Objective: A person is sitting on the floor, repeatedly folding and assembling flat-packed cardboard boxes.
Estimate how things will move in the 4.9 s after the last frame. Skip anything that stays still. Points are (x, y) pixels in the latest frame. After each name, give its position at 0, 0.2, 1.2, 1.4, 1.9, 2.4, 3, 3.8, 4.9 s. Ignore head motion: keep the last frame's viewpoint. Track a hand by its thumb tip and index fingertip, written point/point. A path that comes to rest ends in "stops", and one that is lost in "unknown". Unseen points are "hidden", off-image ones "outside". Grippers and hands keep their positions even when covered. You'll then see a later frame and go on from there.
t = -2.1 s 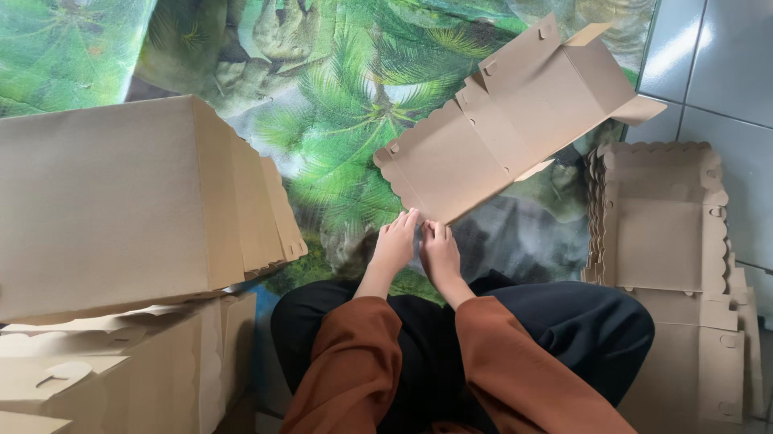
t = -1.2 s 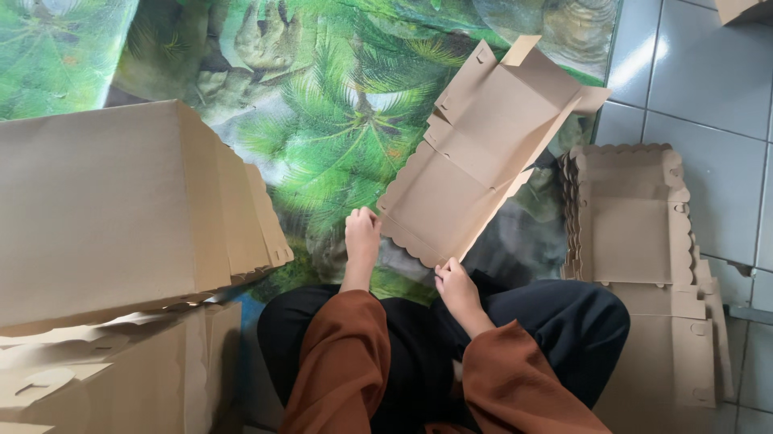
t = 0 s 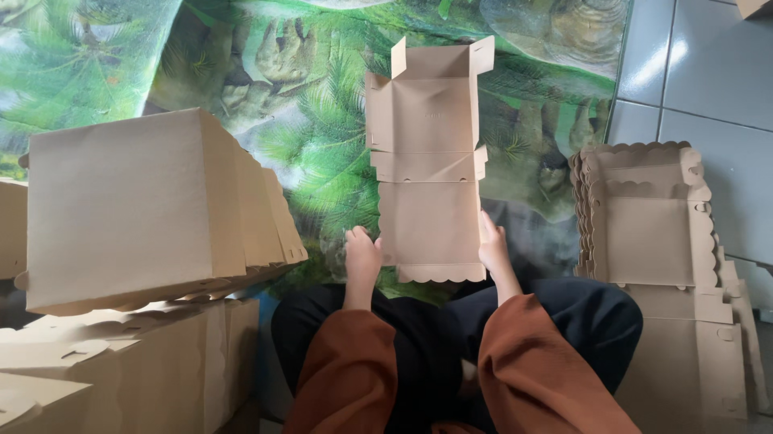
brown scalloped cardboard box: (429, 166) (429, 168) (431, 165) (430, 165) (431, 165) (431, 167) (425, 165) (460, 177) (478, 195)
left hand: (378, 240)/(364, 234) (388, 248)/(380, 241) (416, 282)/(409, 238) (419, 279)/(409, 237) (412, 275)/(406, 263) (390, 294)/(392, 294) (375, 256)/(381, 240) (403, 247)/(411, 250) (438, 261)/(453, 249)
right hand: (486, 246)/(484, 212) (481, 249)/(479, 216) (413, 224)/(392, 202) (406, 205)/(389, 184) (398, 239)/(391, 212) (399, 281)/(398, 249) (458, 269)/(440, 254) (454, 267)/(437, 256) (481, 255)/(471, 232)

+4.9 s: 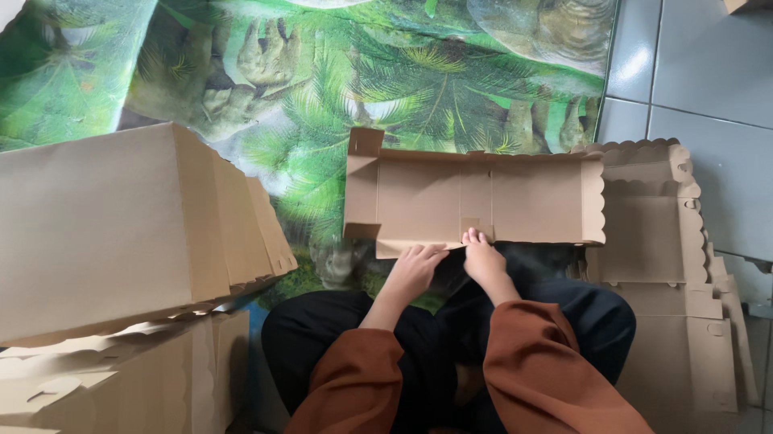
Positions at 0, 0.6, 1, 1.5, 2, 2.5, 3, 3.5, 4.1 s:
brown scalloped cardboard box: (471, 198) (472, 195) (473, 196) (478, 195) (479, 194) (451, 176) (436, 174) (430, 164) (431, 159)
left hand: (432, 265)/(447, 253) (407, 259)/(412, 231) (411, 254)/(412, 230) (397, 254)/(410, 232) (360, 229)/(355, 216) (461, 303)/(457, 290) (383, 234)/(376, 238) (403, 240)/(392, 240) (400, 242)/(387, 229)
right hand: (475, 257)/(465, 233) (442, 262)/(426, 235) (439, 255)/(425, 233) (461, 263)/(447, 252) (465, 263)/(490, 243) (443, 245)/(482, 211) (469, 247)/(483, 216) (389, 301)/(398, 279) (414, 258)/(421, 261)

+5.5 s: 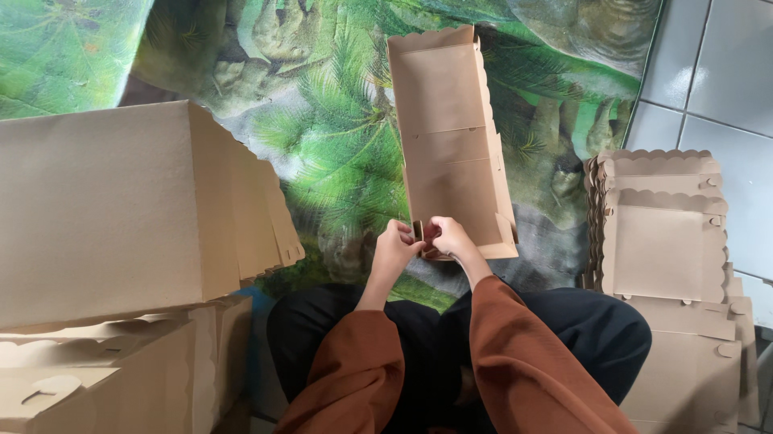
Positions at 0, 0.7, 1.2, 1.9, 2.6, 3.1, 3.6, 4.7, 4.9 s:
brown scalloped cardboard box: (448, 149) (438, 164) (439, 163) (439, 160) (435, 160) (435, 161) (434, 161) (417, 177) (423, 181)
left hand: (422, 246)/(406, 234) (393, 253)/(378, 243) (493, 270)/(475, 263) (468, 256)/(465, 260) (464, 255)/(464, 258) (463, 260)/(466, 256) (472, 260)/(469, 255) (467, 259)/(466, 257) (465, 262)/(458, 255)
right hand: (434, 246)/(421, 237) (497, 239)/(510, 234) (478, 239)/(484, 237) (475, 253)/(486, 243) (471, 254)/(481, 243) (466, 252)/(478, 241) (472, 250)/(477, 244) (475, 258)/(486, 263) (488, 258)/(493, 265)

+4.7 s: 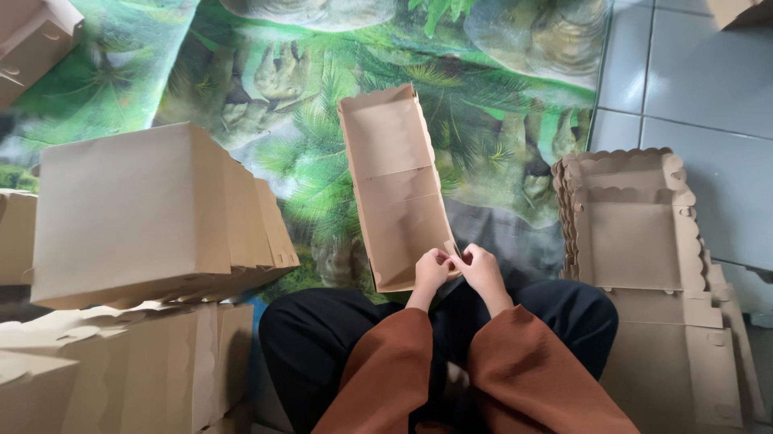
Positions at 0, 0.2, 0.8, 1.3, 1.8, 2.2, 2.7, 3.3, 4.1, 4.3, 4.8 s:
brown scalloped cardboard box: (397, 188) (400, 189) (405, 208) (408, 204) (406, 204) (398, 203) (411, 191) (409, 189) (408, 189) (410, 187) (414, 187)
left hand: (450, 261)/(449, 260) (444, 261)/(437, 254) (375, 285)/(376, 290) (377, 278)/(380, 283) (395, 278)/(374, 276) (361, 235)/(354, 237) (366, 223)/(365, 223) (367, 218)/(367, 217) (373, 213)/(368, 216) stops
right hand: (453, 256)/(465, 261) (465, 256)/(470, 262) (471, 276)/(472, 281) (465, 279)/(469, 277) (460, 270)/(480, 247) (440, 236)/(432, 222) (382, 191)/(380, 189) (381, 216)/(378, 205) (370, 219)/(373, 213) (375, 212)/(376, 210) (371, 206)/(373, 204)

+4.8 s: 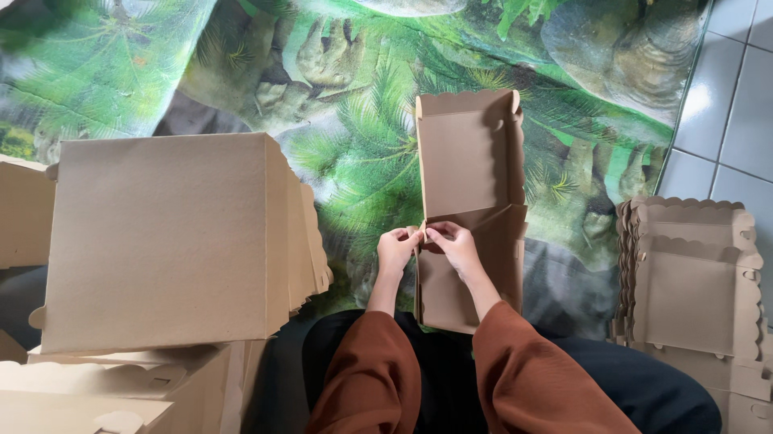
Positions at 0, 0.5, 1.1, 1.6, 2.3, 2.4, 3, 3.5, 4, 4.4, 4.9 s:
left hand: (421, 233)/(413, 233) (426, 234)/(421, 236) (421, 230)/(418, 233) (414, 233)/(410, 231) (415, 232)/(412, 234) (415, 232)/(413, 234) (419, 231)/(413, 232) (421, 231)/(416, 231) (433, 240)/(419, 233) (413, 238)/(415, 239) (415, 273)/(414, 254)
right hand: (424, 231)/(424, 227) (428, 232)/(428, 229) (428, 242)/(426, 232) (428, 230)/(426, 228) (423, 240)/(428, 244) (424, 241)/(427, 243) (423, 232)/(427, 229) (430, 239)/(429, 241) (426, 250)/(418, 241) (533, 252)/(532, 247) (513, 244)/(544, 234)

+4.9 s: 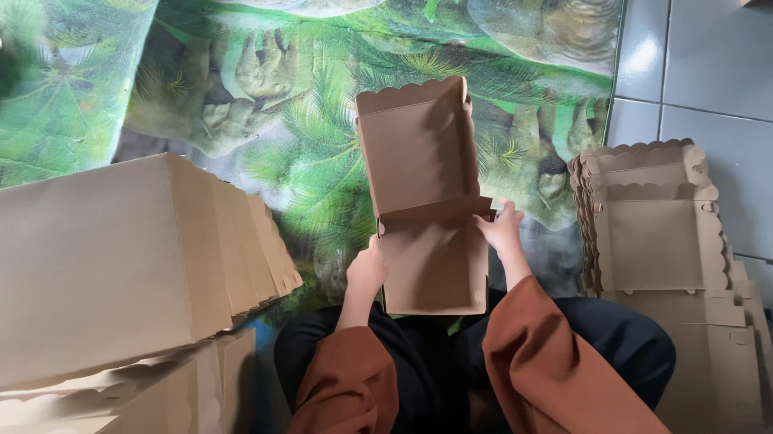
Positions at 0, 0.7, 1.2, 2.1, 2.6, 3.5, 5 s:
brown scalloped cardboard box: (426, 206) (417, 199) (413, 195) (417, 186) (418, 184) (418, 188) (406, 199)
left hand: (380, 262)/(377, 244) (383, 253)/(372, 232) (384, 251)/(370, 227) (383, 247)/(373, 221) (381, 241)/(373, 216) (398, 219)/(381, 209) (452, 213)/(441, 208)
right hand: (471, 218)/(502, 203) (467, 219)/(471, 202) (464, 207)/(466, 197) (478, 192)/(473, 184) (481, 194)/(472, 193) (471, 206)/(470, 192) (462, 218)/(459, 211)

